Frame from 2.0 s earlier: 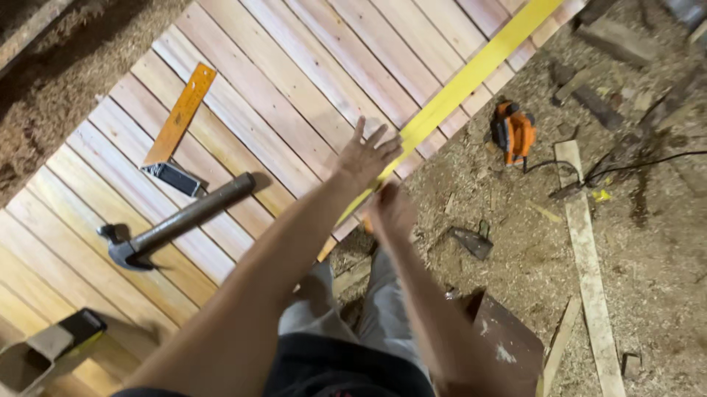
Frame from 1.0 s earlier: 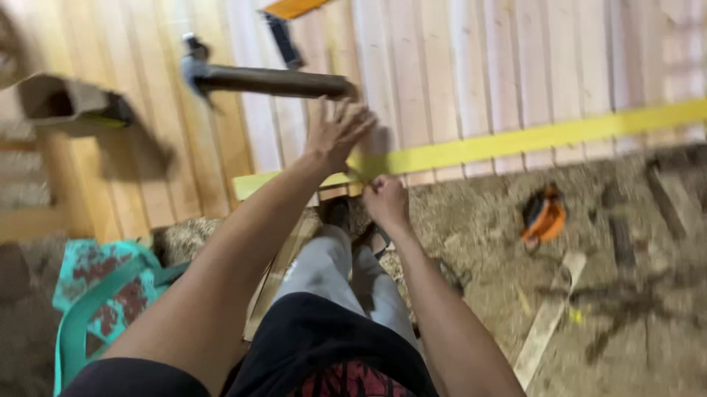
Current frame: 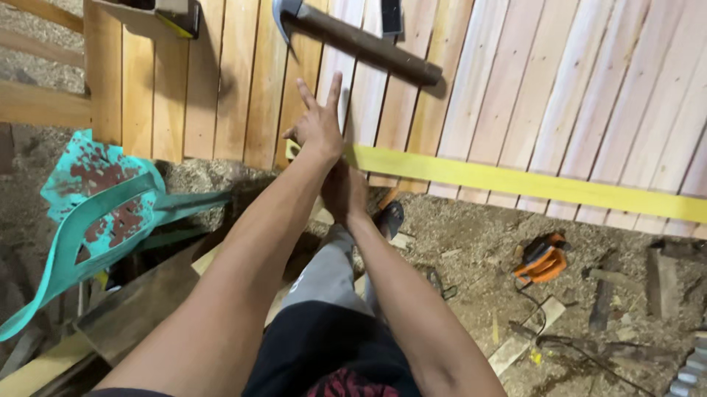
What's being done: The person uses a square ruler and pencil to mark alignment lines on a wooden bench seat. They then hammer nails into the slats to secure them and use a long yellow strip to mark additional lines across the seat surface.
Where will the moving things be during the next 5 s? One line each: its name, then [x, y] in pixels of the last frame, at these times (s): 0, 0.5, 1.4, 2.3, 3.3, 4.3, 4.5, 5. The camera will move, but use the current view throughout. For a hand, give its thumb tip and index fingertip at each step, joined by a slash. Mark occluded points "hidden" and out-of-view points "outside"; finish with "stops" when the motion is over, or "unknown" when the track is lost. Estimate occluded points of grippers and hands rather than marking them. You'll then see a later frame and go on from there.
long yellow strip: [515, 182] [519, 181] [526, 182] [386, 149] [344, 144] [244, 137] stops
orange pencil: [404, 176] [400, 175] [521, 150] [380, 123] [350, 119] [203, 96] stops
left hand: [322, 136]/[336, 74] [362, 195]/[409, 161] [410, 180]/[420, 156] [288, 144]/[291, 118] [227, 135]/[243, 102] [175, 117]/[126, 138] stops
right hand: [327, 169]/[330, 171] [408, 181]/[408, 187] [495, 188]/[510, 160] [372, 165]/[379, 132] [347, 164]/[351, 130] [215, 143]/[207, 105] [213, 144]/[206, 111] [213, 143]/[205, 111]

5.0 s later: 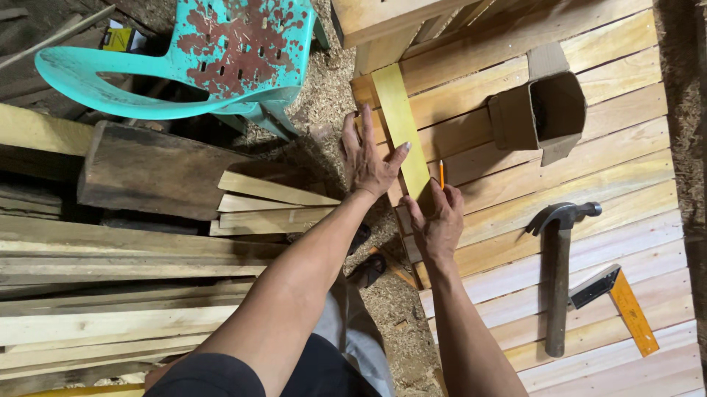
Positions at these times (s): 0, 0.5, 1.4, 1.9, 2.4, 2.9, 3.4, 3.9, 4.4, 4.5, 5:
long yellow strip: [434, 232] [433, 233] [430, 233] [448, 283] [448, 300] [450, 305] [453, 305] [434, 246] [432, 228] stops
orange pencil: [442, 174] [439, 175] [436, 174] [466, 268] [476, 319] [480, 336] [484, 318] [446, 191] stops
left hand: [409, 148]/[363, 106] [408, 147]/[362, 106] [408, 146]/[362, 103] [405, 145]/[391, 119] [416, 190]/[397, 139] [415, 198]/[396, 149] [427, 211]/[405, 159] [394, 159]/[389, 140] [384, 115]/[348, 88] stops
right hand: [405, 199]/[430, 178] [402, 199]/[430, 179] [400, 198]/[431, 179] [431, 289]/[457, 271] [443, 332]/[470, 321] [445, 349]/[474, 341] [447, 329]/[475, 318] [410, 216]/[435, 196] stops

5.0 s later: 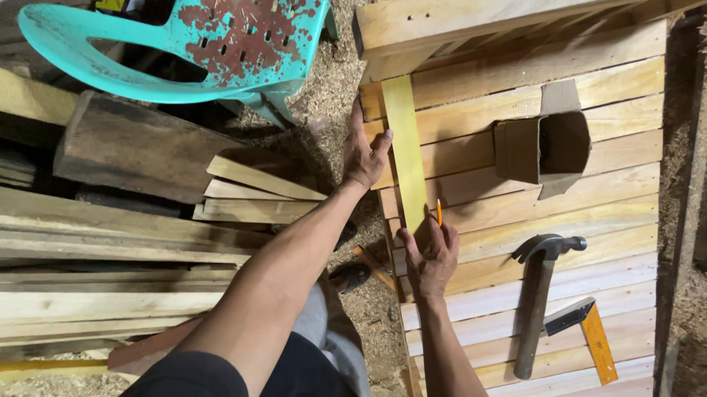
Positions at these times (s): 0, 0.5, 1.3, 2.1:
long yellow strip: [421, 243] [422, 242] [418, 237] [425, 269]
orange pencil: [439, 213] [438, 213] [437, 211] [450, 262]
left hand: [392, 129]/[357, 95] [391, 131]/[357, 97] [392, 132]/[352, 98] [417, 199]/[397, 133]
right hand: [402, 231]/[429, 217] [402, 232]/[429, 217] [402, 232]/[426, 218] [410, 276]/[440, 262]

